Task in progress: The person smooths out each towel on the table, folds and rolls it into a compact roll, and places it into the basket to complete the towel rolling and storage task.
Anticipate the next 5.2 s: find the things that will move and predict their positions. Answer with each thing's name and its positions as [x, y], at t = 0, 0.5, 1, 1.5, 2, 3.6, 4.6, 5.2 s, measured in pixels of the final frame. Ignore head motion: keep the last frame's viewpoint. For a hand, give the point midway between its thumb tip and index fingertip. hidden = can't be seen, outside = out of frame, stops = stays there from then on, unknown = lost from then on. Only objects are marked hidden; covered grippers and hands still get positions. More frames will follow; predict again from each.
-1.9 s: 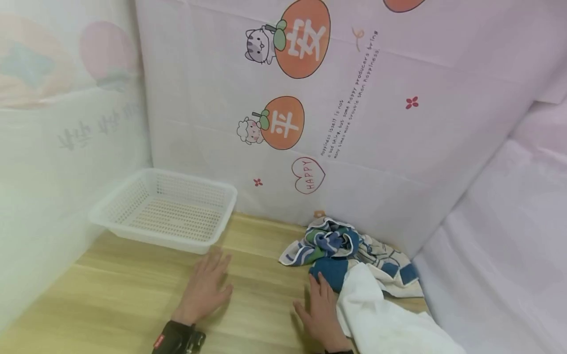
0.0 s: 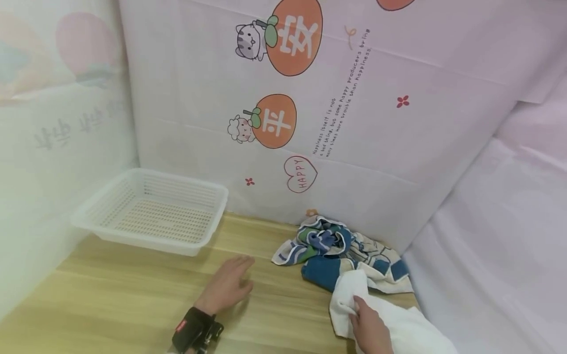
white towel: [394, 325] [342, 313] [351, 324] [343, 316] [307, 289] [298, 308] [294, 311] [287, 309]
left hand: [258, 272] [270, 268] [279, 282] [262, 257] [238, 228] [240, 280] [237, 269] [232, 279]
right hand: [357, 307] [345, 261] [279, 276] [310, 311] [359, 298] outside outside [369, 294]

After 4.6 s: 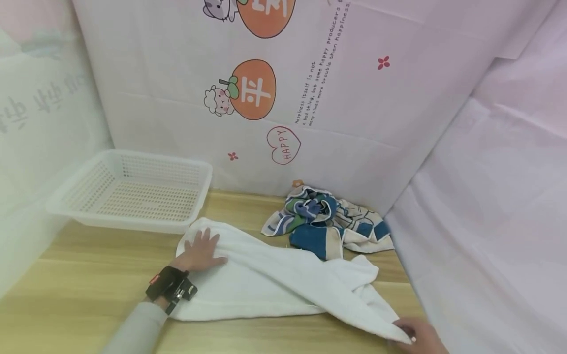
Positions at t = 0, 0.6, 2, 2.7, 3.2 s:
white towel: [283, 280] [278, 279] [289, 278] [294, 276] [295, 275]
right hand: [397, 334] [355, 258] [384, 253] [384, 252] [388, 234]

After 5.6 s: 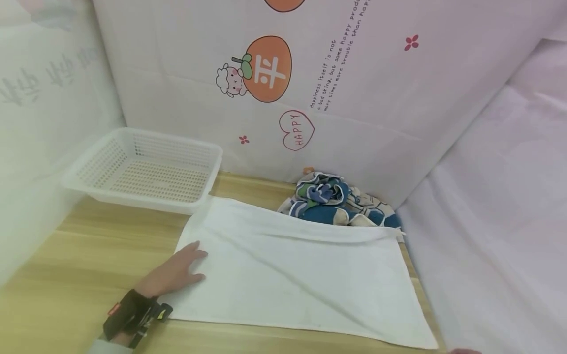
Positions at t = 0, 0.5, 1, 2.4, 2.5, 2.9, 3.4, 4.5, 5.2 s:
white towel: [297, 275] [298, 276] [297, 276] [290, 274] [290, 275] [289, 267] [298, 257] [306, 260] [306, 263]
left hand: [211, 266] [224, 250] [232, 232] [245, 202] [247, 198] [236, 187] [236, 172] [214, 236] [214, 230]

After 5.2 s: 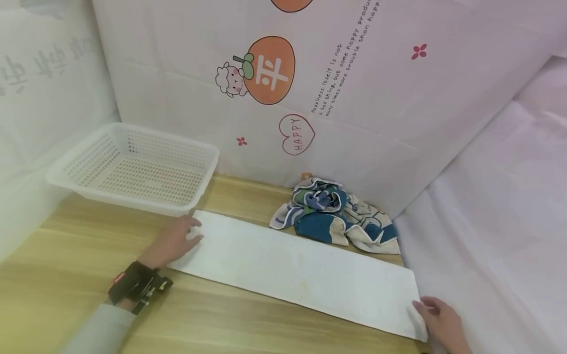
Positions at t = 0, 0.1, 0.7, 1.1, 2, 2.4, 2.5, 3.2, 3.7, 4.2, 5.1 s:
white towel: [301, 272] [303, 272] [303, 269] [302, 268] [301, 267] [300, 266] [300, 266] [271, 261] [262, 262] [262, 261] [258, 249]
left hand: [207, 234] [207, 226] [208, 228] [209, 229] [226, 233] [238, 225] [241, 223] [275, 220] [276, 240] [279, 244] [243, 205]
right hand: [422, 302] [423, 294] [426, 269] [423, 260] [414, 283] [413, 263] [410, 259] [326, 219] [271, 241] [273, 250] [300, 246]

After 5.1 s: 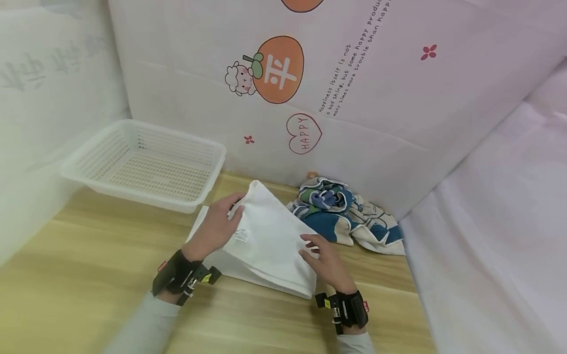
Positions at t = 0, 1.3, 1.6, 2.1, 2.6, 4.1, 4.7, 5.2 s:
white towel: [264, 246] [255, 255] [259, 254] [258, 251] [250, 245] [246, 238] [246, 236] [247, 231]
left hand: [250, 202] [241, 226] [247, 244] [260, 234] [255, 250] [240, 268] [243, 272] [244, 256]
right hand: [306, 245] [296, 279] [297, 286] [282, 295] [254, 295] [260, 289] [258, 271] [262, 261]

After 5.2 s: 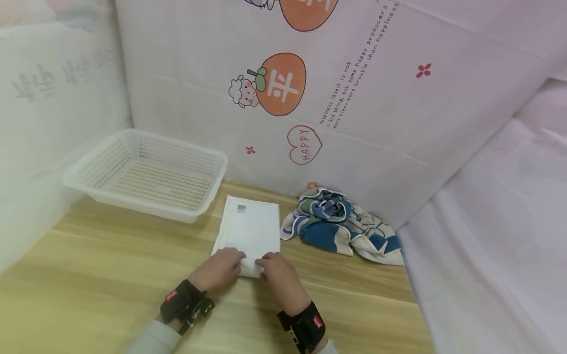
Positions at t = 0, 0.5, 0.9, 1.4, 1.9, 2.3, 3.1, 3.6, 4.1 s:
white towel: [249, 239] [250, 241] [252, 248] [254, 243] [253, 251] [253, 248] [252, 257] [252, 256] [253, 269]
left hand: [246, 265] [246, 265] [248, 271] [251, 261] [251, 258] [252, 249] [250, 257] [255, 247] [258, 265]

